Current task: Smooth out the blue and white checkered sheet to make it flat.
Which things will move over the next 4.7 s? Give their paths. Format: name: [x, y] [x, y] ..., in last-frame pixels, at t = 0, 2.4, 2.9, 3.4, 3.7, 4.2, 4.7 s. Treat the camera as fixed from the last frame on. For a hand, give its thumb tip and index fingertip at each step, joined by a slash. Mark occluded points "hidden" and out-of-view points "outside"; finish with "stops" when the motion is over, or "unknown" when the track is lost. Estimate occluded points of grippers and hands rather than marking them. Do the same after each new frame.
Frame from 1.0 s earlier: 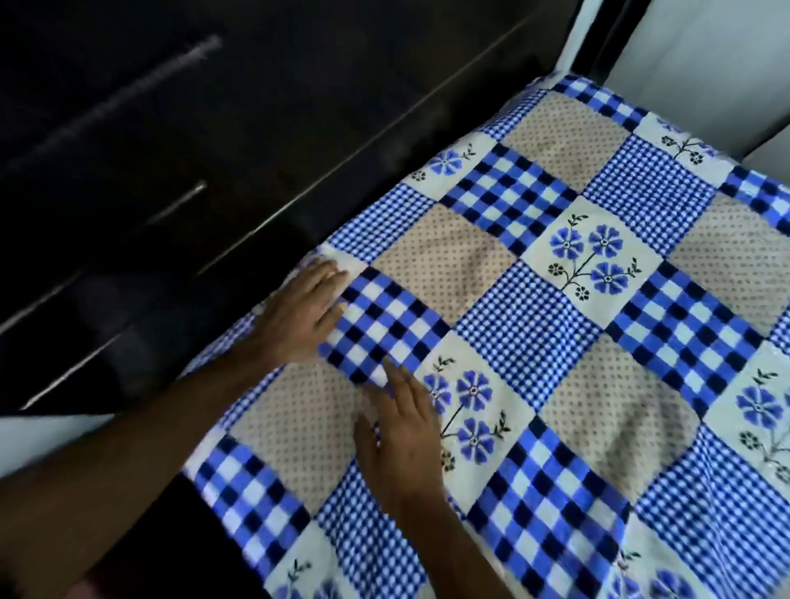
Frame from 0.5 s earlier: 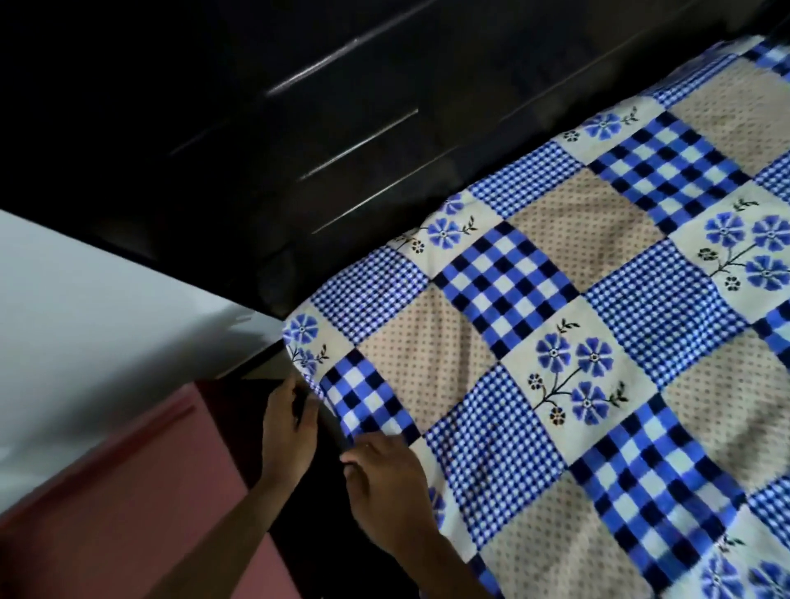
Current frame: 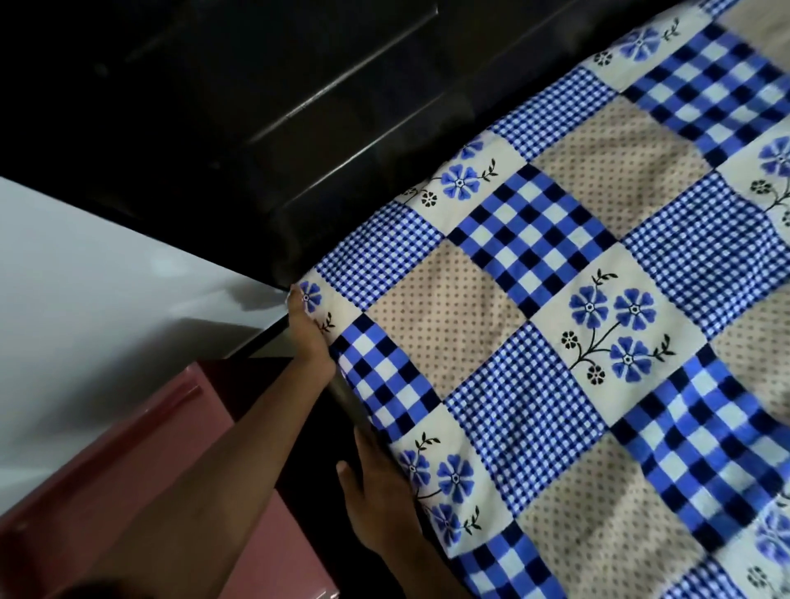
blue and white checkered patchwork sheet: [605, 333] hidden hidden [517, 364] [551, 375] [681, 426] outside

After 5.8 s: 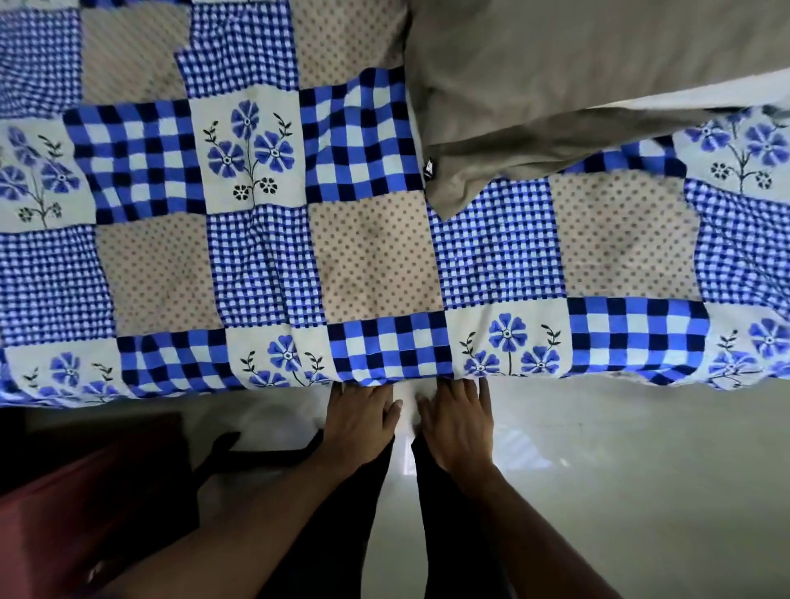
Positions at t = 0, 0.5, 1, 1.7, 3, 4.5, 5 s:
blue and white checkered patchwork sheet: [358, 204] [363, 206] [378, 237] [421, 238] [551, 241] outside outside
left hand: [397, 403]/[386, 392] [396, 404]/[393, 376] [427, 393]/[407, 370] [476, 435]/[478, 391] [559, 426]/[543, 405] outside outside
right hand: [426, 391]/[439, 377] [430, 384]/[444, 364] [454, 400]/[451, 367] [501, 407]/[498, 362] [640, 379]/[636, 390] outside outside

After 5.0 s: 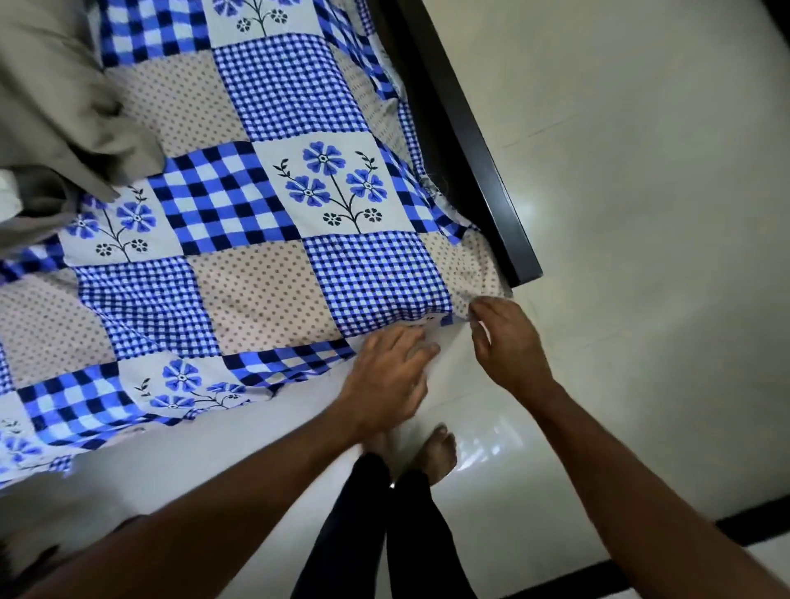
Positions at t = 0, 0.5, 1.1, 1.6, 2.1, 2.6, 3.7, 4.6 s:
blue and white checkered patchwork sheet: [228, 222] [229, 231] [239, 256] [242, 269] [247, 264] [251, 267] [248, 263] [257, 267]
left hand: [421, 373]/[429, 342] [434, 370]/[419, 324] [440, 334]/[421, 316] [434, 350]/[405, 323] [416, 346]/[401, 320] [426, 350]/[406, 317] [427, 346]/[411, 314] [359, 386]/[333, 352]
right hand: [481, 322]/[478, 308] [432, 299]/[436, 294] [450, 327]/[438, 317] [430, 312]/[430, 305] [431, 328]/[428, 312] [434, 328]/[424, 308] [418, 315]/[406, 290] [387, 363]/[374, 322]

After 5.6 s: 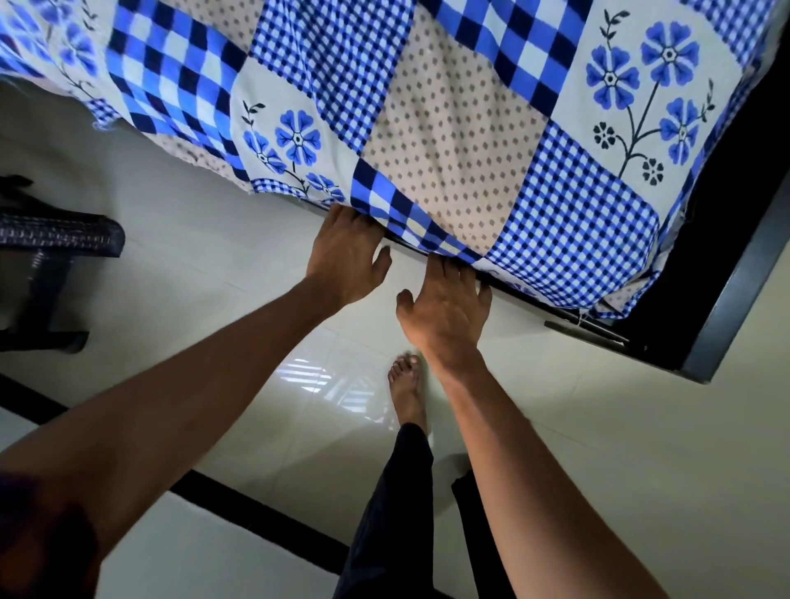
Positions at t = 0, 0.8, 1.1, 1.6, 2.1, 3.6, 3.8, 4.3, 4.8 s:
blue and white checkered patchwork sheet: [407, 111] [401, 93] [405, 75] [405, 75] [425, 77] [401, 85] [400, 89] [422, 84] [446, 83]
left hand: [381, 253]/[375, 232] [330, 239]/[326, 204] [329, 237]/[324, 221] [654, 351]/[657, 334] [669, 271]/[612, 259] [617, 265]/[573, 245] [621, 262]/[579, 245] [675, 286]/[625, 245] [673, 203]/[634, 227]
right hand: [411, 294]/[437, 260] [379, 281]/[399, 237] [420, 323]/[416, 303] [713, 262]/[687, 263] [691, 271]/[669, 255] [644, 272]/[601, 249] [641, 263]/[613, 240] [673, 231]/[626, 243] [733, 145]/[685, 151]

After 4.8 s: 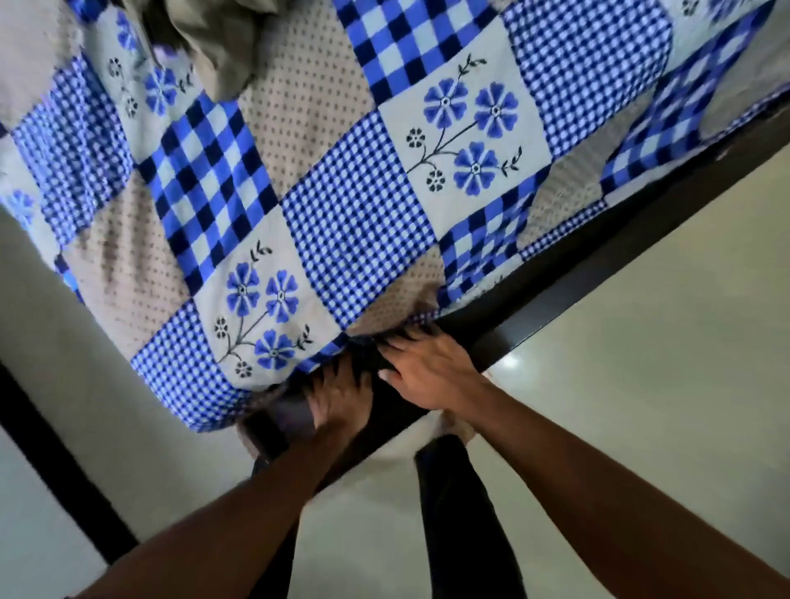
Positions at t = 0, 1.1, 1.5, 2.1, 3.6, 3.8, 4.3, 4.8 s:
blue and white checkered patchwork sheet: [333, 179] [344, 168] [370, 152] [375, 144] [394, 187] [393, 190] [409, 177] [405, 175]
left hand: [370, 382]/[355, 381] [405, 347]/[373, 337] [478, 279]/[450, 281] [545, 213]/[499, 223] [700, 99]/[647, 113] [747, 82]/[685, 86] [720, 75]/[676, 99] [698, 77]/[659, 96]
right hand: [382, 370]/[385, 350] [442, 301]/[447, 282] [486, 280]/[467, 263] [541, 208]/[526, 200] [767, 75]/[730, 79] [715, 65]/[697, 77] [774, 52]/[738, 62] outside/[759, 42]

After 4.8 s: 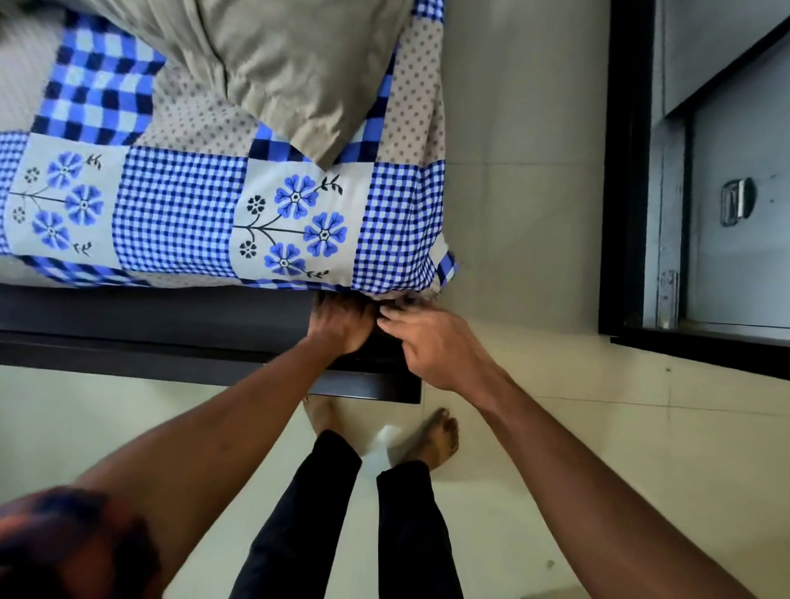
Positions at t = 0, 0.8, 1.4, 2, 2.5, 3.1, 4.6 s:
blue and white checkered patchwork sheet: [216, 198] [217, 202] [218, 193] [222, 196] [213, 194] [222, 180] [239, 203]
left hand: [372, 307]/[365, 298] [407, 324]/[394, 296] [416, 338]/[399, 299] [434, 311]/[406, 281] [456, 310]/[428, 279] [476, 254]/[424, 235] [469, 231]/[431, 229]
right hand: [411, 339]/[386, 318] [427, 310]/[395, 292] [423, 293]/[406, 268] [441, 277]/[426, 265] [441, 276]/[414, 252] [494, 223]/[458, 217] [455, 206]/[432, 211]

